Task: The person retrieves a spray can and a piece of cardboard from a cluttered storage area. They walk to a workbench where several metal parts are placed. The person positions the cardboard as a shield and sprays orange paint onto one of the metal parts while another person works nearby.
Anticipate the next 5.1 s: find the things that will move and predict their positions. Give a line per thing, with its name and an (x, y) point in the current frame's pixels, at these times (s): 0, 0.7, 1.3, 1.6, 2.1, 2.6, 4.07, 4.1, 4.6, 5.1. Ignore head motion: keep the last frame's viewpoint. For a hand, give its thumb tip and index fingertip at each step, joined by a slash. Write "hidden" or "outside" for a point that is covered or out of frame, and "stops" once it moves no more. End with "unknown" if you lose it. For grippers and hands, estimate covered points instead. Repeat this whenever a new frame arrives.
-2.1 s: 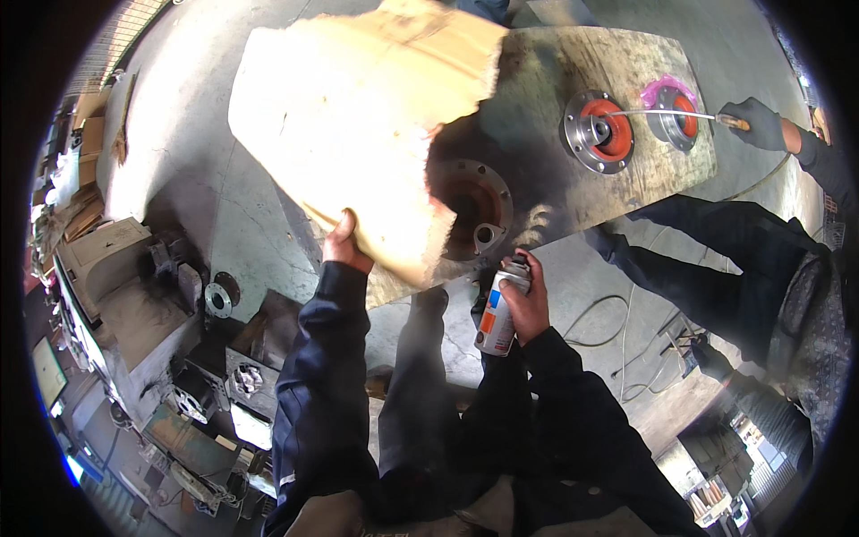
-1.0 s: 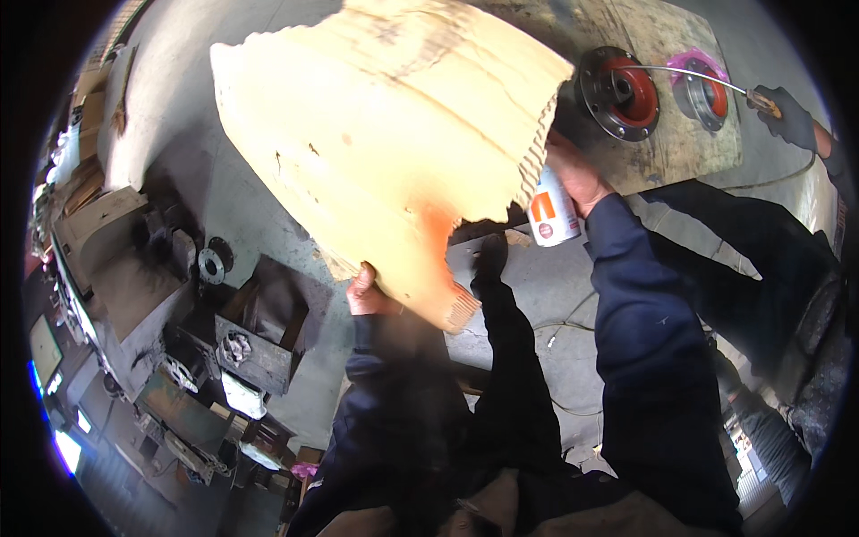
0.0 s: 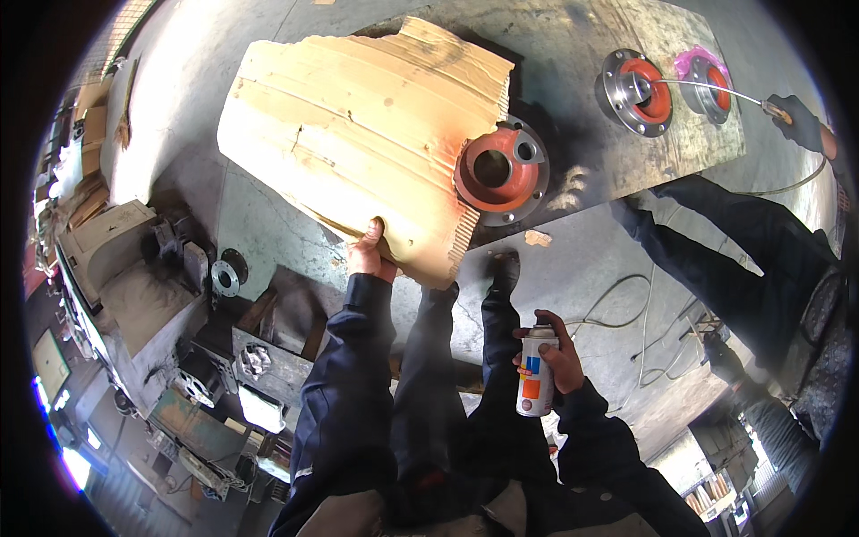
torn brown cardboard sheet: (362, 141) (358, 149) (354, 149) (352, 149) (350, 148) (349, 147) (345, 146) (345, 145) (286, 151) (446, 69)
spray paint can: (537, 369) (540, 371) (542, 352) (561, 276) (535, 244) (530, 245) (532, 245) (531, 256) (525, 303) (524, 270)
orange flanged metal housing with side lug: (497, 169) (497, 169) (497, 169) (497, 169) (497, 169) (497, 169) (497, 169) (497, 169) (497, 169) (515, 172)
left hand: (376, 220)/(374, 207) (373, 224)/(373, 211) (372, 224)/(372, 209) (373, 224)/(372, 209) (375, 225)/(374, 211) (376, 227)/(367, 209) (376, 226)/(369, 210) (376, 226)/(369, 210) (311, 243)/(323, 221) (382, 131)/(406, 113)
right hand: (540, 349)/(536, 311) (543, 356)/(538, 314) (541, 338)/(549, 289) (545, 277)/(564, 224) (521, 256)/(524, 206) (514, 253)/(522, 207) (511, 235)/(542, 188) (512, 249)/(546, 201) (530, 275)/(547, 242) (548, 240)/(539, 211)

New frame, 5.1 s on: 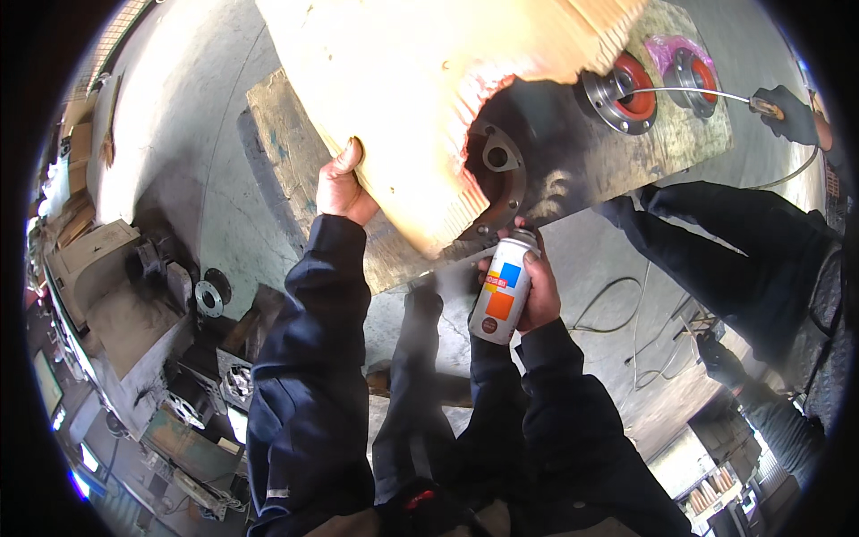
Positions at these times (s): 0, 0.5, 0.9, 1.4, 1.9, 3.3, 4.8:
torn brown cardboard sheet: (409, 74) (439, 102) (400, 135) (283, 192) (323, 198) stops
spray paint can: (503, 286) (517, 281) (559, 228) (558, 325) (537, 367) (496, 275) (492, 286)
orange flanged metal housing with side lug: (489, 181) (493, 201) (479, 195) (463, 188) stops
left hand: (343, 144)/(370, 124) (353, 179)/(376, 162) (361, 276)/(382, 243) (309, 277)/(316, 255) (350, 271)/(353, 254) (358, 268)/(350, 250) (351, 271)/(350, 252)
right hand: (527, 252)/(518, 222) (535, 247)/(529, 209) (543, 183)/(520, 149) (564, 292)/(553, 260) (542, 344)/(537, 302) (478, 279)/(486, 229) (478, 274)/(512, 234)

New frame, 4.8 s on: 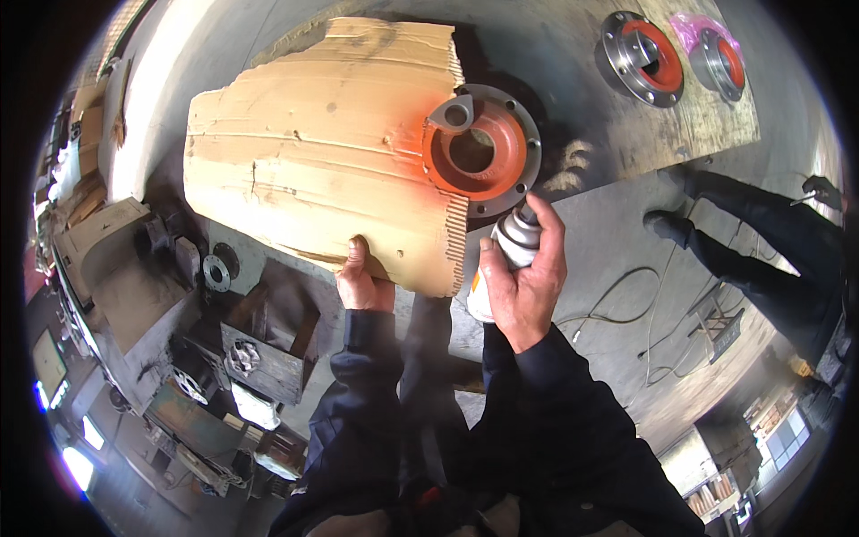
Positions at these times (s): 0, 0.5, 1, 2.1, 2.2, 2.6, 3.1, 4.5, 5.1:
torn brown cardboard sheet: (326, 161) (321, 157) (317, 155) (314, 153) (313, 153) (311, 148) (301, 125) (243, 98) (264, 93)
spray paint can: (505, 258) (530, 211) (525, 203) (530, 197) (529, 222) (513, 284) (481, 267) (406, 272) (437, 300)
left hand: (353, 239)/(355, 221) (341, 239)/(348, 222) (337, 243)/(345, 225) (335, 244)/(345, 225) (334, 243)/(346, 225) (320, 239)/(345, 228) (297, 220)/(317, 210) (230, 139)/(254, 135) (238, 171)/(256, 158)
right hand: (488, 243)/(528, 199) (511, 194)/(551, 148) (503, 183)/(541, 139) (507, 179)/(553, 140) (506, 202)/(553, 160) (498, 270)/(543, 230) (474, 247)/(522, 217) (412, 251)/(463, 244) (437, 279)/(483, 261)

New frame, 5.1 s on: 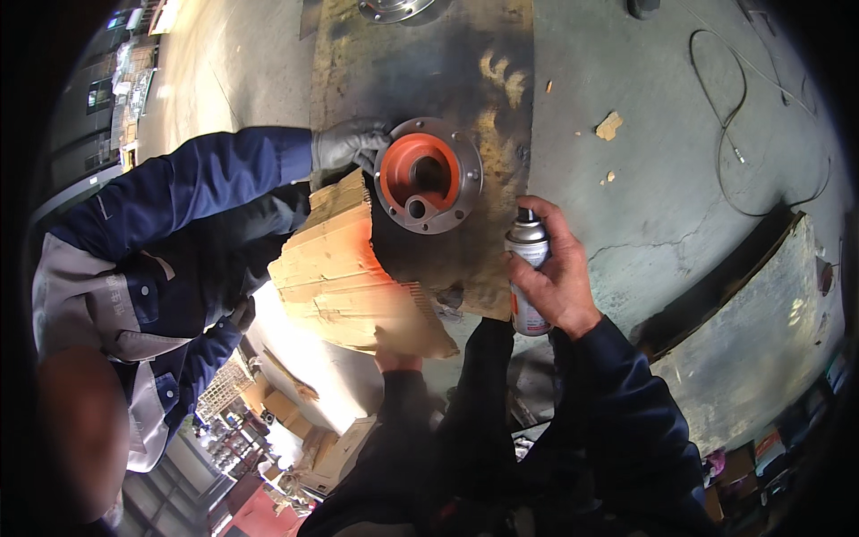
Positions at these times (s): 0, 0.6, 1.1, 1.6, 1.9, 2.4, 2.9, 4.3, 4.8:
torn brown cardboard sheet: (342, 279) (364, 295) (383, 336) (372, 306) (375, 267) (368, 254) stops
spray paint can: (528, 268) (513, 205) (499, 175) (530, 181) (549, 204) (524, 185) (473, 157) (410, 171) (415, 168)
left hand: (376, 331)/(383, 314) (400, 349)/(416, 336) (427, 384)/(445, 370) (442, 352)/(441, 345) (442, 312)/(437, 310) (413, 304)/(422, 290) stops
right hand: (509, 255)/(520, 206) (490, 209)/(473, 156) (482, 190)/(448, 152) (515, 188)/(487, 142) (536, 207)/(513, 158) (509, 189)/(484, 142) (469, 168)/(428, 127) (422, 185)/(376, 164) (423, 184)/(381, 157)

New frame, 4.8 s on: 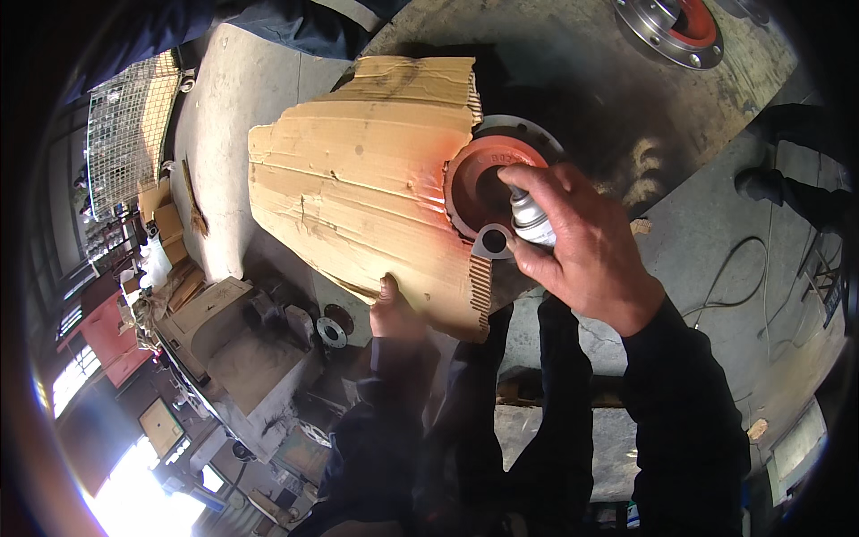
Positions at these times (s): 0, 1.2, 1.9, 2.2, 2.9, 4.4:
torn brown cardboard sheet: (365, 188) (368, 186) (369, 188) (374, 188) (371, 188) (400, 270)
spray paint can: (534, 222) (517, 224) (515, 198) (609, 203) (615, 207) (620, 85)
left hand: (386, 278)/(397, 254) (389, 276)/(399, 258) (394, 275)/(398, 254) (397, 275)/(401, 262) (397, 277)/(399, 257) (436, 344)/(445, 327)
right hand: (521, 236)/(512, 173) (526, 242)/(489, 190) (515, 214)/(474, 161) (588, 199)/(586, 126) (594, 199)/(604, 135) (600, 86)/(578, 32)

